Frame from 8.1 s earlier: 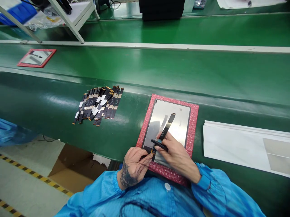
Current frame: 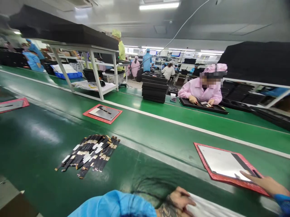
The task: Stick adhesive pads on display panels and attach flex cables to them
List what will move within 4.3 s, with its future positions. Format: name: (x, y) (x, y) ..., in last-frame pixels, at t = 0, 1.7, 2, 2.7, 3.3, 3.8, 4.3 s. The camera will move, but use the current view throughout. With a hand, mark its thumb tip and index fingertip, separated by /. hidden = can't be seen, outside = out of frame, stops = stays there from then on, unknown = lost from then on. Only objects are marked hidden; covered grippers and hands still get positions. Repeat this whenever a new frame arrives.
display panel on pink bubble wrap: hidden (175, 190) (155, 212) (160, 190) stops

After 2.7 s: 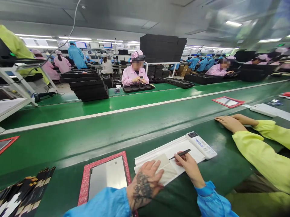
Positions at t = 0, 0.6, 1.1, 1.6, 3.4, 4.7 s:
black tweezers: (180, 154) (180, 156) (181, 156) hidden hidden outside
gray adhesive pad: (161, 161) (161, 161) (158, 162) hidden outside outside
left hand: (164, 190)/(164, 171) (173, 196)/(169, 171) (169, 148)/(174, 152) (166, 152)/(171, 144) outside outside

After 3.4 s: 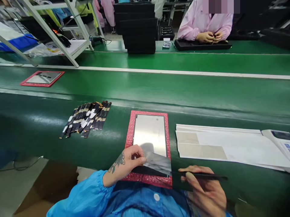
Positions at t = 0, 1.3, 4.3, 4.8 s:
left hand: (147, 159)/(142, 161) (145, 166)/(140, 173) (159, 186)/(157, 162) (112, 138)/(117, 133)

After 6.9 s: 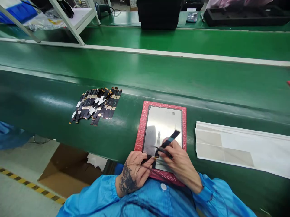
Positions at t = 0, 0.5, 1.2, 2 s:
black flex cable: (167, 143) (162, 137) stops

